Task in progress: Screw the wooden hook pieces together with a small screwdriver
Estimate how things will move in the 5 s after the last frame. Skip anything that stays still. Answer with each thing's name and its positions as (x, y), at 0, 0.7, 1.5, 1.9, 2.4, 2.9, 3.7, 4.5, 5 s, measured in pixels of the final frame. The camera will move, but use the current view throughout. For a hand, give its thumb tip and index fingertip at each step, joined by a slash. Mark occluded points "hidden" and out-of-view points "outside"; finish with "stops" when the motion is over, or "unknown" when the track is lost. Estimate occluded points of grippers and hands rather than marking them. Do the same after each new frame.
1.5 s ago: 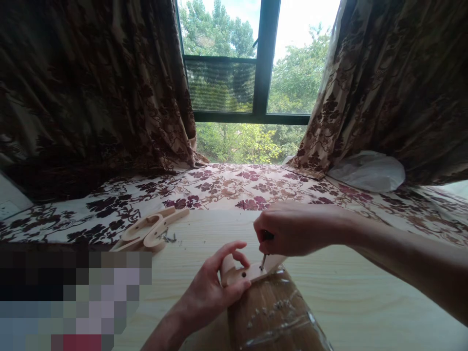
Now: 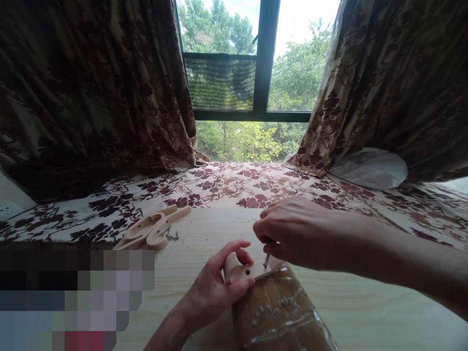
small black-handled screwdriver: (268, 251) (270, 250) (270, 245) (268, 249) (267, 248) (268, 248) (266, 257) (270, 248) (267, 261)
right hand: (272, 243)/(275, 249) (283, 242)/(279, 249) (271, 236)/(275, 240) (276, 237)/(272, 247) (278, 240)/(272, 244) (265, 239)/(272, 243) (278, 253)/(282, 262) (281, 241)/(277, 249) (275, 249)/(279, 260)

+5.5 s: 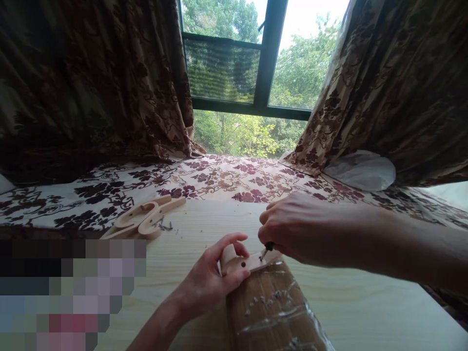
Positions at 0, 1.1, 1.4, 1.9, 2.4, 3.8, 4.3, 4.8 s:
small black-handled screwdriver: (269, 247) (269, 241) (263, 247) (268, 242) (265, 243) (267, 242) (267, 241) (261, 241)
left hand: (246, 270)/(248, 241) (242, 270)/(240, 224) (242, 271)/(241, 226) (242, 270)/(242, 226) (242, 273)/(242, 228) (240, 271)/(243, 229) (238, 272)/(242, 230) (238, 277)/(244, 231)
right hand: (283, 241)/(280, 250) (279, 238)/(276, 243) (275, 243)/(275, 249) (282, 238)/(279, 246) (277, 238)/(282, 250) (279, 238)/(279, 246) (282, 236)/(266, 242) (262, 227)/(266, 239)

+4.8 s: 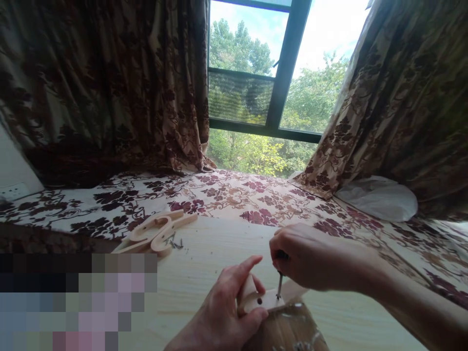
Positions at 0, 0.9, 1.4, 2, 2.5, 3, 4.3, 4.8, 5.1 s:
small black-handled screwdriver: (282, 273) (289, 280) (287, 279) (287, 281) (284, 280) (283, 280) (288, 277) stops
right hand: (283, 256)/(287, 271) (300, 275)/(301, 285) (300, 271)/(299, 283) (301, 275)/(302, 287) (296, 274)/(294, 283) (280, 253)/(286, 266) (280, 251)/(293, 263) stops

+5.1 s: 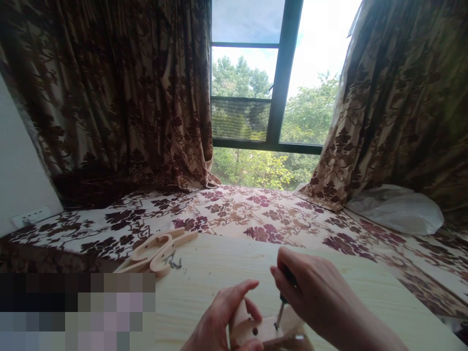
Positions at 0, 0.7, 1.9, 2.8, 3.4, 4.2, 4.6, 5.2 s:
small black-handled screwdriver: (284, 300) (282, 298) (276, 314) (278, 304) (278, 301) (275, 314) (280, 304) (272, 323)
left hand: (259, 347)/(257, 284) (248, 343)/(255, 281) outside/(258, 291) outside/(258, 289) (255, 341)/(255, 284) (252, 346)/(257, 290) stops
right hand: (276, 268)/(290, 283) (280, 268)/(286, 279) (286, 306)/(286, 325) (289, 299)/(296, 311) (289, 297)/(293, 303) (285, 305)/(287, 313) (292, 303)/(295, 313) (281, 318)/(288, 329)

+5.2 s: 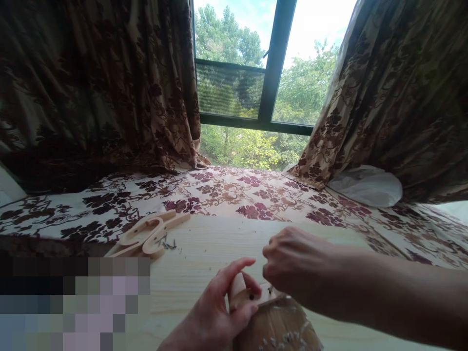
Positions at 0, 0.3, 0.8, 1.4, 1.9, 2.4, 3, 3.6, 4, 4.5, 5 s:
small black-handled screwdriver: (271, 288) (274, 276) (277, 273) (274, 276) (272, 287) (276, 275) (281, 269) (277, 271) (272, 287) (273, 286) (281, 270)
right hand: (279, 283)/(285, 291) (286, 268)/(288, 271) (289, 267)/(291, 275) (284, 272)/(289, 281) (282, 280)/(288, 294) (287, 266)/(289, 274) (289, 268)/(285, 272) (289, 268)/(290, 275) (288, 287)/(291, 295) (285, 280)/(294, 294) (289, 268)/(279, 269)

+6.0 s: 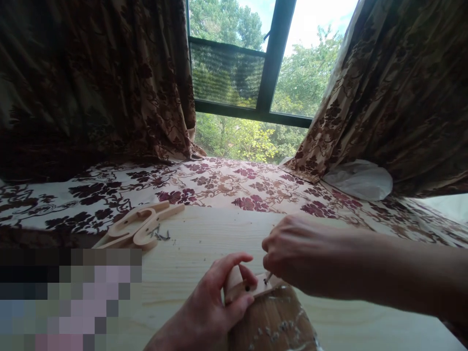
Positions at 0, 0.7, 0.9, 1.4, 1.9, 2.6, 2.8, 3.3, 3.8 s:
small black-handled screwdriver: (270, 277) (269, 276) (273, 260) (268, 281) (275, 259) (273, 260) (269, 277) (277, 263) (271, 278)
right hand: (284, 267)/(289, 277) (281, 271)/(290, 286) (284, 258)/(283, 262) (272, 275)/(285, 287) (279, 258)/(279, 255) (277, 256)/(282, 258) (278, 267)/(282, 276) (292, 257)/(297, 267) (285, 267)/(287, 280)

